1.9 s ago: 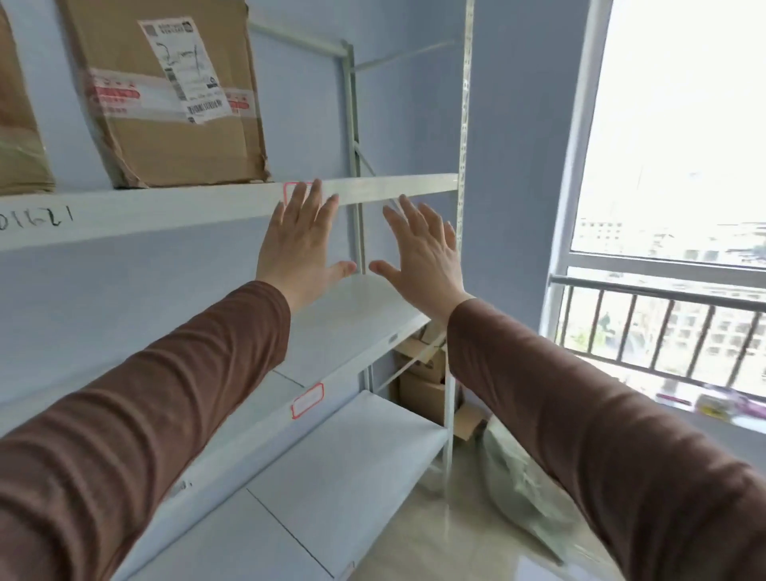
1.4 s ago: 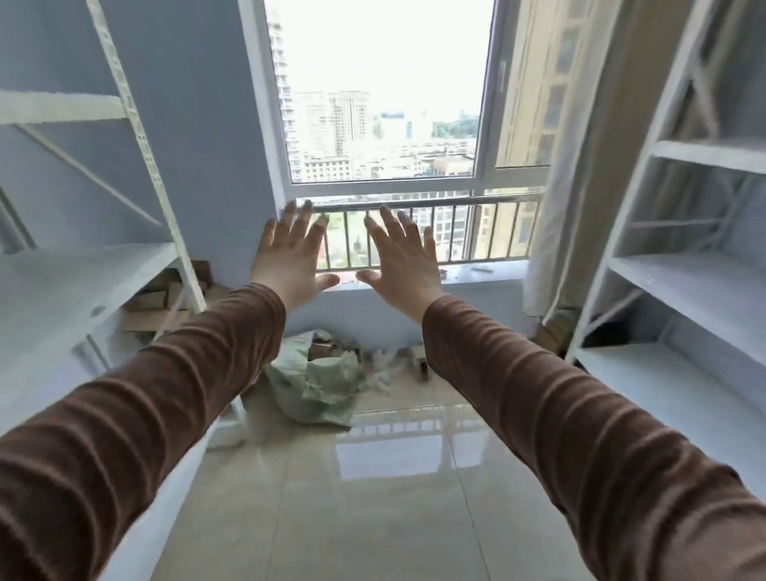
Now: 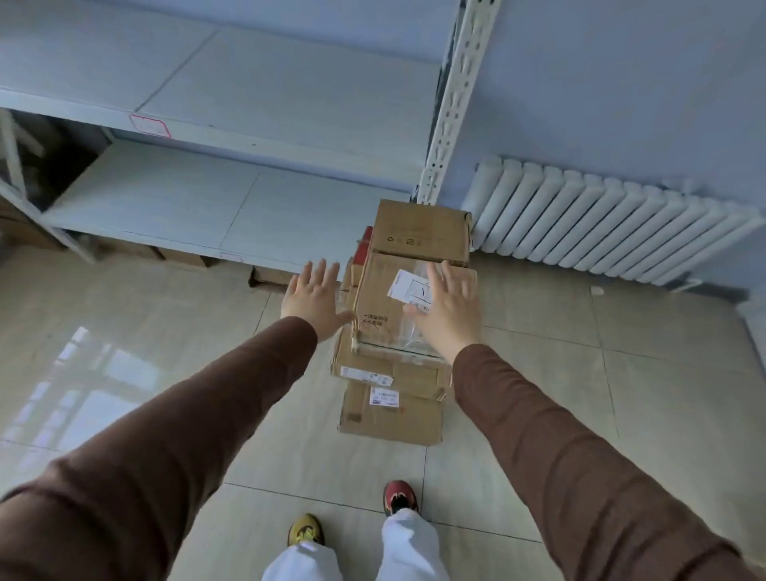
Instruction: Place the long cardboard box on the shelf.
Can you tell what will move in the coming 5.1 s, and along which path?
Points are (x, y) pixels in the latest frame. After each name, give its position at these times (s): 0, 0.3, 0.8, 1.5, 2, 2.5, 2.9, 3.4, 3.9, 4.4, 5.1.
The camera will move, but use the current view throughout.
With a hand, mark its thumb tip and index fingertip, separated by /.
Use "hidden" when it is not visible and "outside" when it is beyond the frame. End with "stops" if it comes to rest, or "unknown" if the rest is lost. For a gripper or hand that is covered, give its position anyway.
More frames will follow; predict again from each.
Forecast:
flat cardboard box with green-printed tape: (409, 307) (409, 307) (414, 305) (215, 220) outside outside outside outside outside outside outside
left hand: (354, 308)/(332, 257) (369, 315)/(337, 290) (373, 316)/(353, 313) (144, 287)/(107, 284) outside unknown
right hand: (408, 300)/(434, 260) (447, 317)/(476, 286) (451, 319)/(486, 296) (292, 234)/(327, 183) outside outside unknown

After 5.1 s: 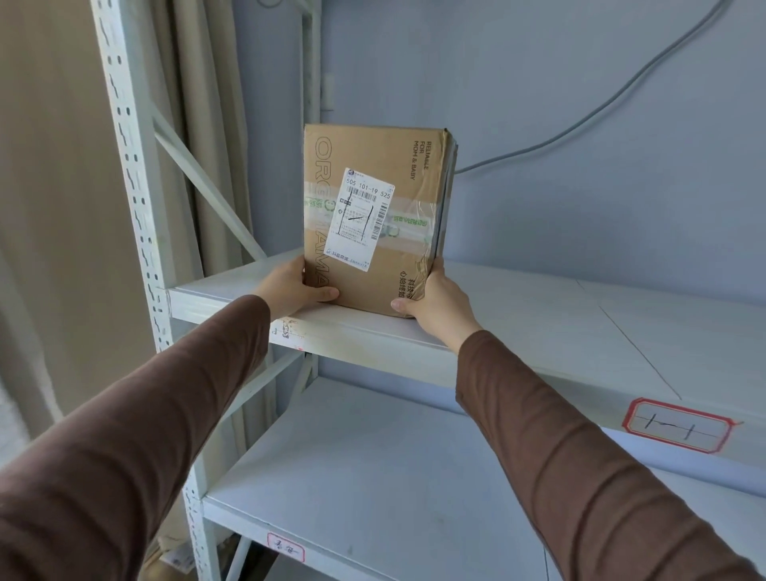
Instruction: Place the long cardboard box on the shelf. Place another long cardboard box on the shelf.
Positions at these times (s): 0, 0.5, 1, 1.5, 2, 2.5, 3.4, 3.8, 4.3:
left hand: (338, 293)/(317, 269) (343, 289)/(297, 231) (563, 422)/(544, 344) outside outside outside outside outside unknown
right hand: (393, 302)/(428, 268) (405, 301)/(468, 256) (622, 441)/(683, 396) outside unknown

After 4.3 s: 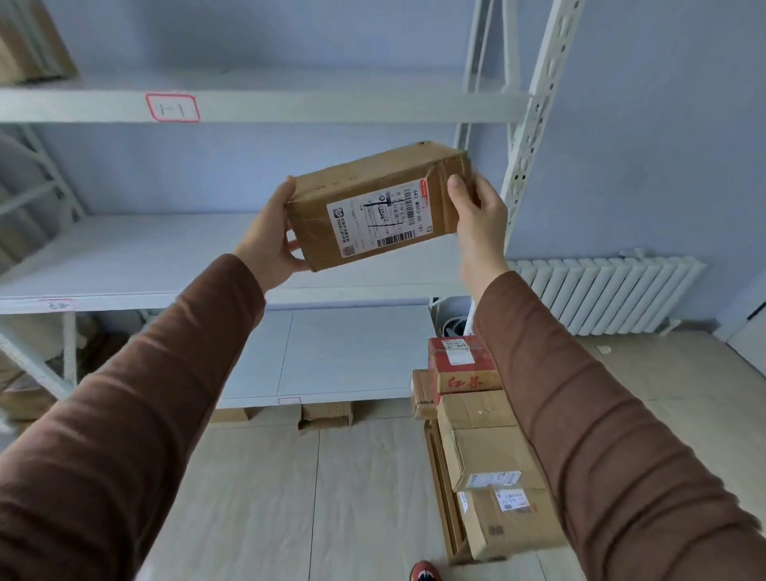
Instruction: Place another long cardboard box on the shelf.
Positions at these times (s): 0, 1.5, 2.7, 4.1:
small long cardboard box with red-marked label: (377, 206) outside outside outside
left hand: (297, 179)/(320, 198) (12, 39)/(31, 36) (58, 57)/(71, 52) (85, 68)/(64, 23)
right hand: (452, 180)/(449, 180) (52, 44)/(65, 4) (86, 59)/(108, 27) (99, 59)/(127, 27)

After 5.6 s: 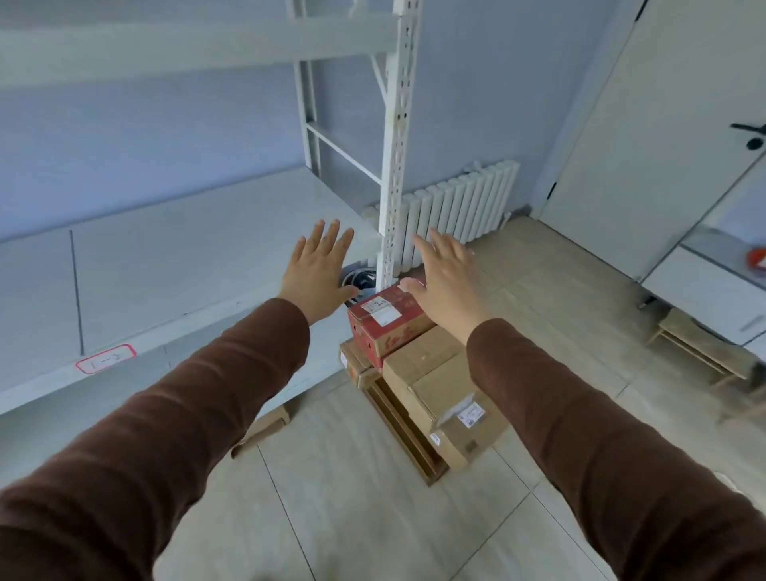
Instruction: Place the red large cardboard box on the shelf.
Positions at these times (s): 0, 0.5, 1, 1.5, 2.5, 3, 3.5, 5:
larger long cardboard box with white label: (429, 375) (429, 375) (429, 375) (437, 374) (343, 180) outside outside outside
left hand: (359, 282)/(346, 225) (409, 332)/(395, 292) (425, 384)/(399, 360) (426, 387)/(407, 387) (226, 183)/(239, 190) outside outside outside
right hand: (405, 275)/(417, 233) (466, 323)/(477, 298) (485, 355)/(497, 337) (488, 356)/(497, 351) (476, 112)/(465, 140) outside outside outside

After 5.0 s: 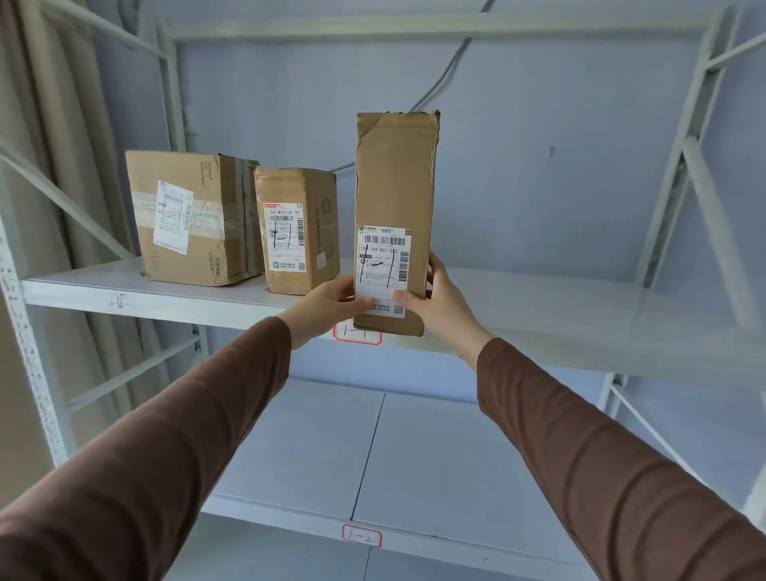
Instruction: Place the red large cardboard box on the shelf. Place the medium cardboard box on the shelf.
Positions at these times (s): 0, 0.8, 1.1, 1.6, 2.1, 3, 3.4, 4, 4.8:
larger long cardboard box with white label: (395, 223) (409, 218) (408, 218) (409, 218) (395, 271) stops
left hand: (374, 301)/(376, 287) (383, 281)/(381, 264) (383, 281)/(381, 263) (383, 282)/(372, 257) (384, 298)/(362, 242) outside/(709, 543) outside outside outside
right hand: (394, 290)/(423, 248) (400, 279)/(418, 251) (400, 280)/(417, 253) (400, 285)/(425, 258) (410, 300)/(449, 264) outside outside outside outside

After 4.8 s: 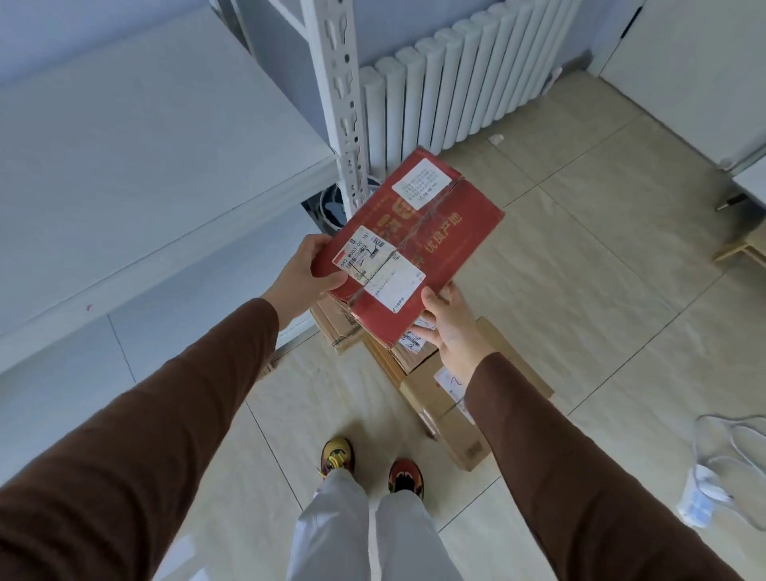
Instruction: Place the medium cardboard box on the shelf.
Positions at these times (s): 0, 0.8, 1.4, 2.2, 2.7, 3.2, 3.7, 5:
red printed cardboard box: (407, 244) outside (42, 209) outside outside outside outside outside
right hand: (420, 288)/(431, 277) (81, 441)/(157, 292) outside outside outside outside outside outside

